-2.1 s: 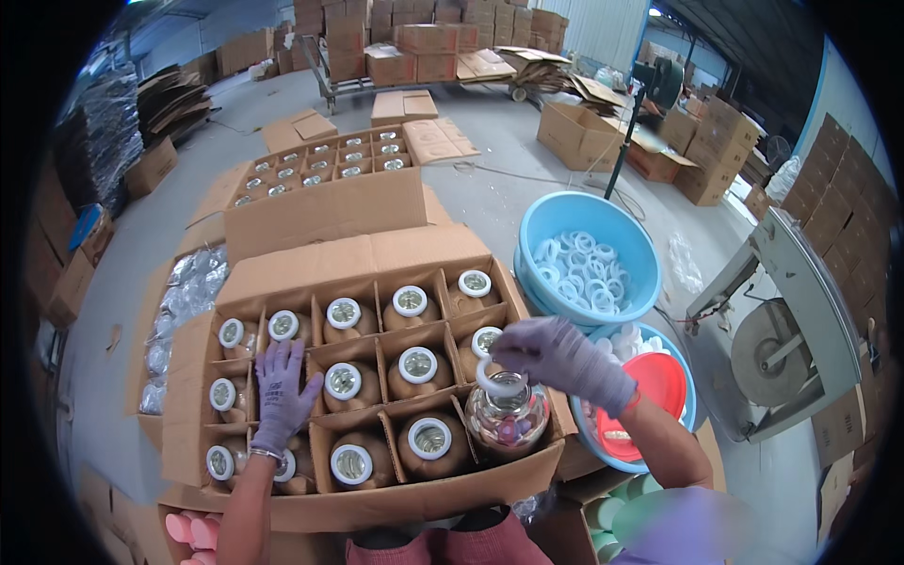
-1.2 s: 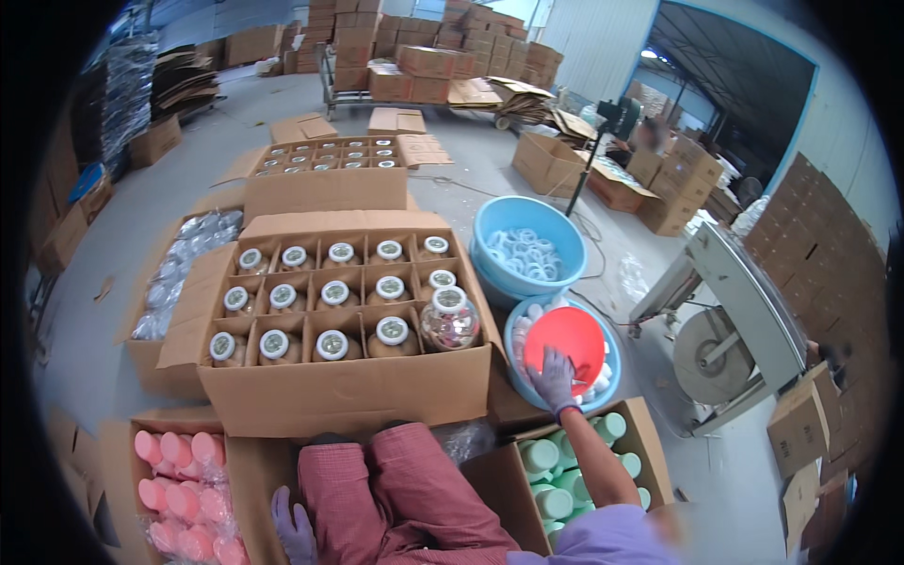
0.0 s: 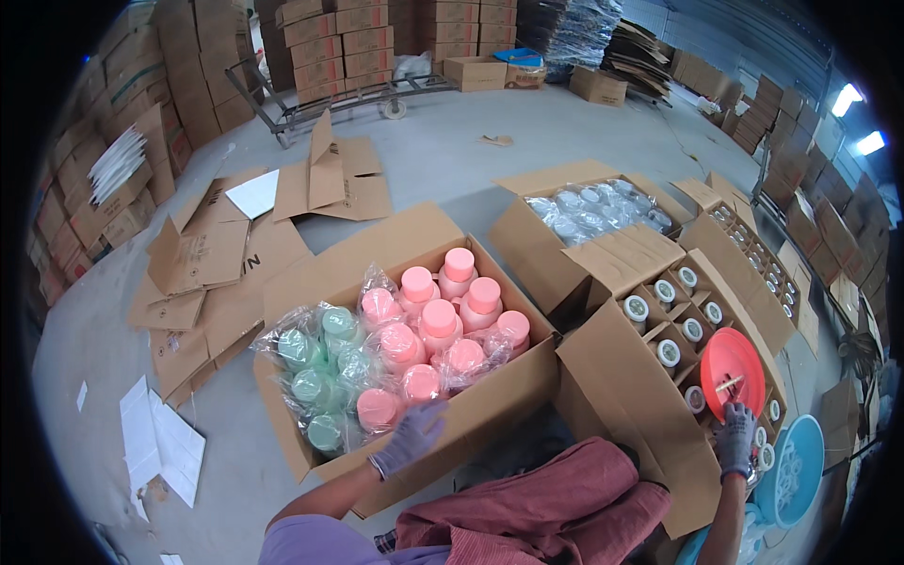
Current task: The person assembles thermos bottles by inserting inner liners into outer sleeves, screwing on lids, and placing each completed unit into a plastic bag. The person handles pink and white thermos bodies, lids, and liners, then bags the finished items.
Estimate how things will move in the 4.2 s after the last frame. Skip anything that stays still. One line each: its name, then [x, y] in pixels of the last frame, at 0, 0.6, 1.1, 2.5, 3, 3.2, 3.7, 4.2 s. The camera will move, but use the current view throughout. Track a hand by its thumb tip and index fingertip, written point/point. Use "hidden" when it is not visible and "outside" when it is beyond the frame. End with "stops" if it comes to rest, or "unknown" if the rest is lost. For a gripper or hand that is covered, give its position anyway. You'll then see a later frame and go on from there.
pink thermos body: [401, 357] [445, 326] [562, 370] hidden hidden hidden hidden [673, 506]
pink cup lid: [397, 340] [434, 303] [489, 321] [731, 373] stops
pink thermos base with black center: hidden hidden hidden hidden hidden hidden [673, 380] [677, 415]
left hand: [442, 421]/[445, 404] [440, 329]/[450, 294] [499, 330]/[499, 306] [597, 430]/[612, 418] [603, 440]/[623, 424] [600, 409]/[619, 404] [671, 376]/[674, 364] [681, 411]/[683, 400]
right hand: [719, 424]/[727, 410] [619, 473]/[632, 449] [546, 395]/[550, 379] [641, 487]/[648, 463] [646, 496]/[663, 464] [641, 490]/[656, 456] [655, 422]/[678, 398] [733, 449]/[756, 440]

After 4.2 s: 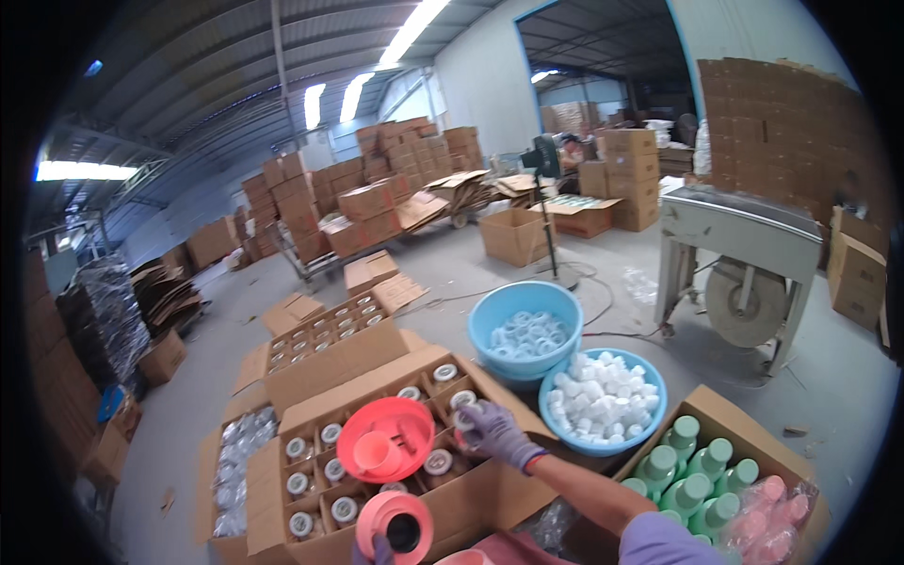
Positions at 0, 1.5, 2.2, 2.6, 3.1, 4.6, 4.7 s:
white gasket ring: [466, 418] [429, 564] hidden hidden hidden hidden hidden
silver glass liner: [475, 435] [393, 500] outside hidden hidden hidden hidden
pink thermos body: [463, 559] [463, 559] [463, 559] outside outside outside outside
pink thermos base with black center: [394, 528] [341, 527] outside outside outside [566, 543] [557, 541]
left hand: [387, 528]/[382, 516] [416, 525]/[373, 500] outside outside outside/[445, 556] outside outside
right hand: [463, 437]/[460, 408] [437, 528]/[411, 481] [454, 564]/[456, 561] [479, 547]/[462, 545] outside [540, 527]/[520, 514] [545, 535]/[517, 514]

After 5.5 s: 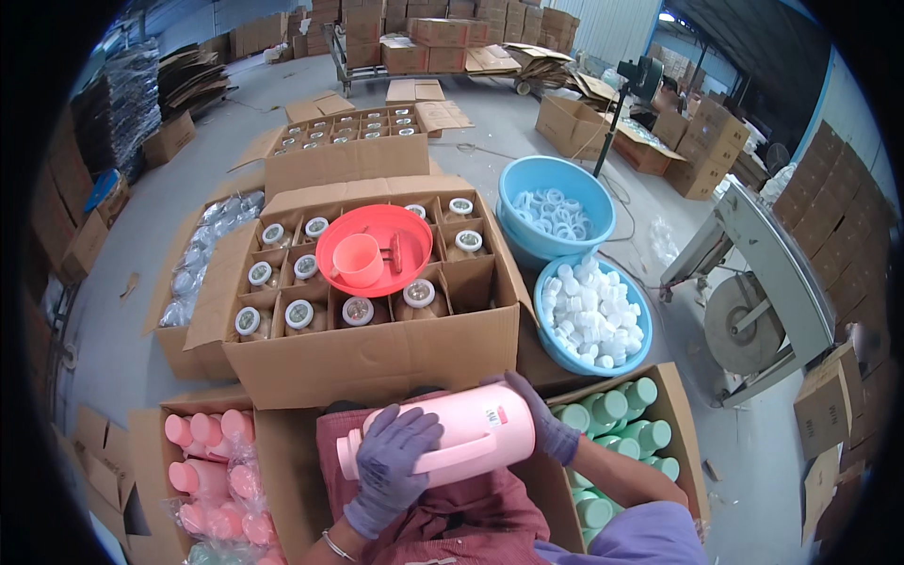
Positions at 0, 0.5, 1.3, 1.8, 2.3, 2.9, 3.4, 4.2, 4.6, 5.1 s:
pink thermos body: [449, 435] [445, 479] [432, 511] [310, 415] [325, 436] [333, 430] [308, 424] [305, 406] [292, 390] [335, 413]
pink cup lid: [357, 258] [357, 258] [357, 258] [357, 258] [357, 258] [357, 258] [357, 258] [386, 387] [400, 379] [422, 415]
pink thermos base with black center: [524, 417] [462, 430] [457, 491] [241, 414] hidden hidden hidden hidden hidden hidden
white stopper: hidden hidden hidden hidden [537, 283] [470, 361] [387, 390] hidden hidden hidden
left hand: [406, 447]/[423, 424] [395, 475]/[403, 466] [403, 499]/[421, 469] [296, 459]/[295, 470] [308, 476]/[317, 469] [324, 475]/[323, 481] [313, 467]/[321, 467] [304, 448]/[303, 452] [288, 432]/[293, 438] [331, 448]/[323, 460]
right hand: [502, 372]/[478, 383] [471, 423]/[457, 406] [466, 488]/[465, 472] [360, 283]/[358, 231] [526, 292]/[532, 278] [476, 360]/[481, 337] [382, 381]/[393, 384] [384, 402]/[364, 359] [387, 397]/[392, 355] [456, 438]/[442, 470]

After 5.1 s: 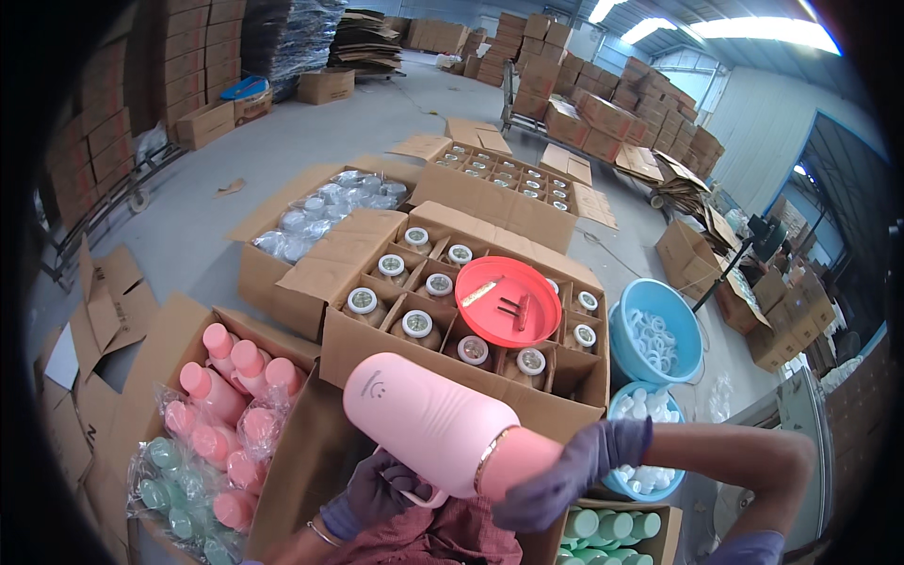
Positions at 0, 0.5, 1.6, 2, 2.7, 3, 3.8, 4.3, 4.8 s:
pink thermos body: [428, 422] [414, 374] [437, 546] [444, 543] [444, 499] [423, 516] [419, 510] stops
pink cup lid: [520, 468] [501, 446] hidden hidden [465, 418] [436, 449] hidden hidden [424, 452]
pink thermos base with black center: hidden [340, 319] [484, 520] [502, 526] hidden hidden hidden hidden hidden
red two-pronged wrench: [520, 312] [520, 312] [526, 535] [524, 536] [560, 310] [536, 312] stops
carton of white thermoses: [318, 230] [318, 230] [318, 230] [318, 230] [318, 230] [318, 230] [318, 230] [345, 240] [306, 316]
left hand: [410, 450]/[396, 456] [364, 410]/[362, 416] [458, 494]/[469, 496] [443, 511]/[461, 499] [435, 546]/[447, 539] [370, 506]/[388, 501] [319, 317]/[313, 314] [364, 313]/[359, 312] [325, 423]/[318, 422]
right hand: [537, 499]/[511, 519] [514, 406]/[483, 410] [530, 522]/[508, 518] [514, 526]/[523, 511] [555, 307]/[561, 312] [541, 465]/[542, 470] [346, 329]/[359, 324] [352, 329]/[361, 325] [353, 315]/[365, 310]

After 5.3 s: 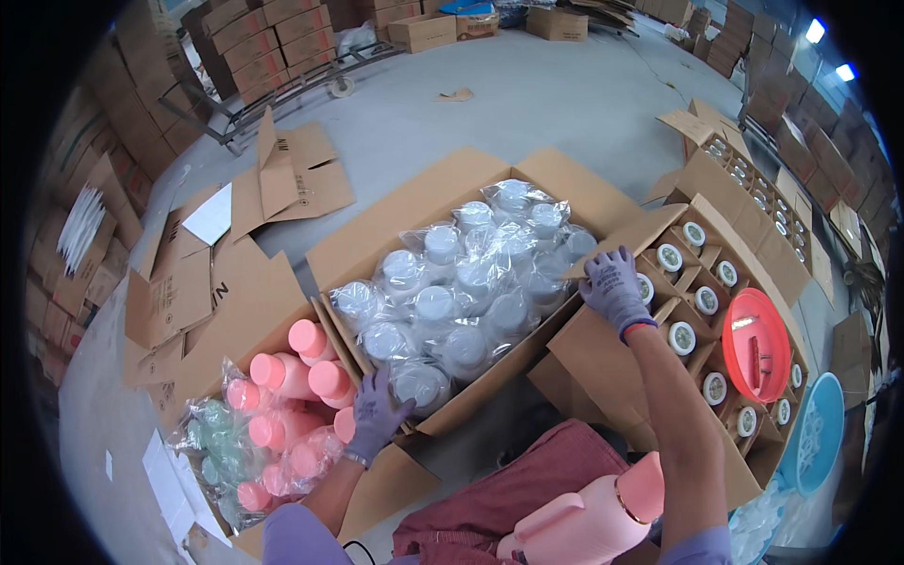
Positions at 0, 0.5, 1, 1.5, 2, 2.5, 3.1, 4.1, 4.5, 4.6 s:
pink thermos body: [579, 527] [579, 527] [579, 527] [550, 521] [458, 490] [205, 458] [204, 479] hidden hidden hidden
pink cup lid: [643, 487] [643, 487] [643, 487] [598, 471] [473, 401] [194, 413] [189, 431] hidden hidden hidden
clear plastic bag: [415, 387] [544, 289] [726, 345] [616, 474] [451, 489] [203, 442] [203, 465] hidden hidden hidden
white thermos body: [421, 394] [421, 394] [421, 394] [421, 394] [421, 394] [421, 394] [416, 377] [627, 542] [634, 544] [637, 548]
white cup lid: [412, 386] [412, 386] [412, 386] [412, 386] [412, 386] [412, 386] [360, 372] [767, 359] stops
left hand: [410, 397]/[398, 390] [536, 169]/[584, 173] [628, 369]/[634, 359] [468, 542]/[479, 536] [401, 462]/[407, 447] [260, 415]/[249, 394] [376, 403]/[371, 339] [694, 363]/[692, 366] [627, 486]/[639, 457] [634, 486]/[647, 457]
right hand: [581, 283]/[592, 270] [542, 315]/[533, 314] [653, 408]/[680, 378] outside/[545, 564] outside/[510, 564] [556, 533]/[556, 517] [572, 487]/[589, 455] [627, 535]/[654, 514] [656, 527]/[670, 509] [642, 531]/[661, 505]

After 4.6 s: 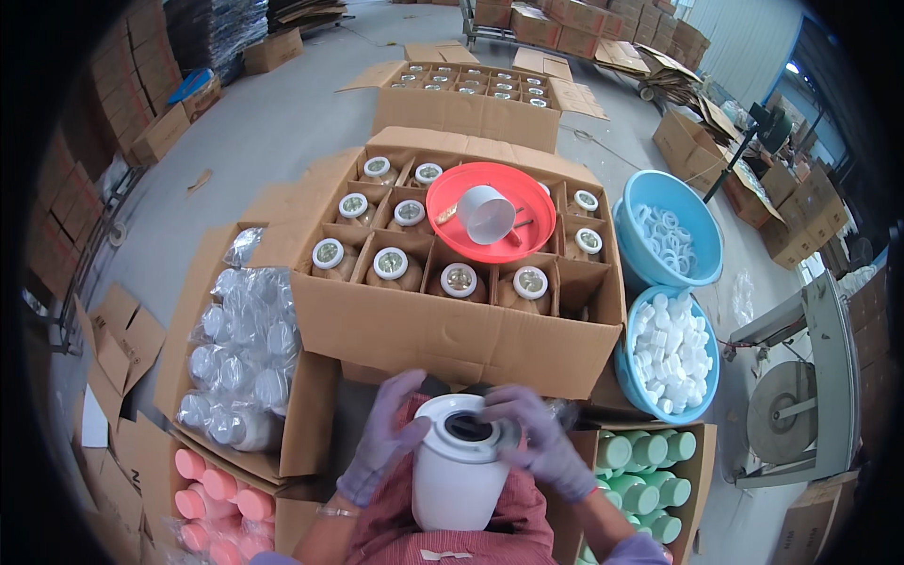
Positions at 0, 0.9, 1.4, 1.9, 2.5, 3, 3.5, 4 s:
white thermos base with black center: [465, 427] [467, 426] [468, 424] [479, 423] [409, 301] [475, 325] [406, 273] [378, 422]
silver glass liner: [585, 244] [585, 244] [585, 244] [585, 244] [585, 244] [594, 233] [501, 287] [450, 449]
left hand: [426, 420]/[427, 387] [403, 400]/[431, 391] [396, 411]/[422, 377] [472, 442]/[489, 366] [403, 314]/[409, 315] [458, 336]/[441, 304] [483, 341]/[467, 280] [405, 435]/[414, 404]
right hand: [485, 453]/[480, 420] [502, 445]/[497, 400] [506, 447]/[499, 391] [518, 319]/[471, 351] [525, 302]/[537, 266] [591, 230]/[612, 194] [480, 432]/[474, 376] [458, 446]/[441, 416]

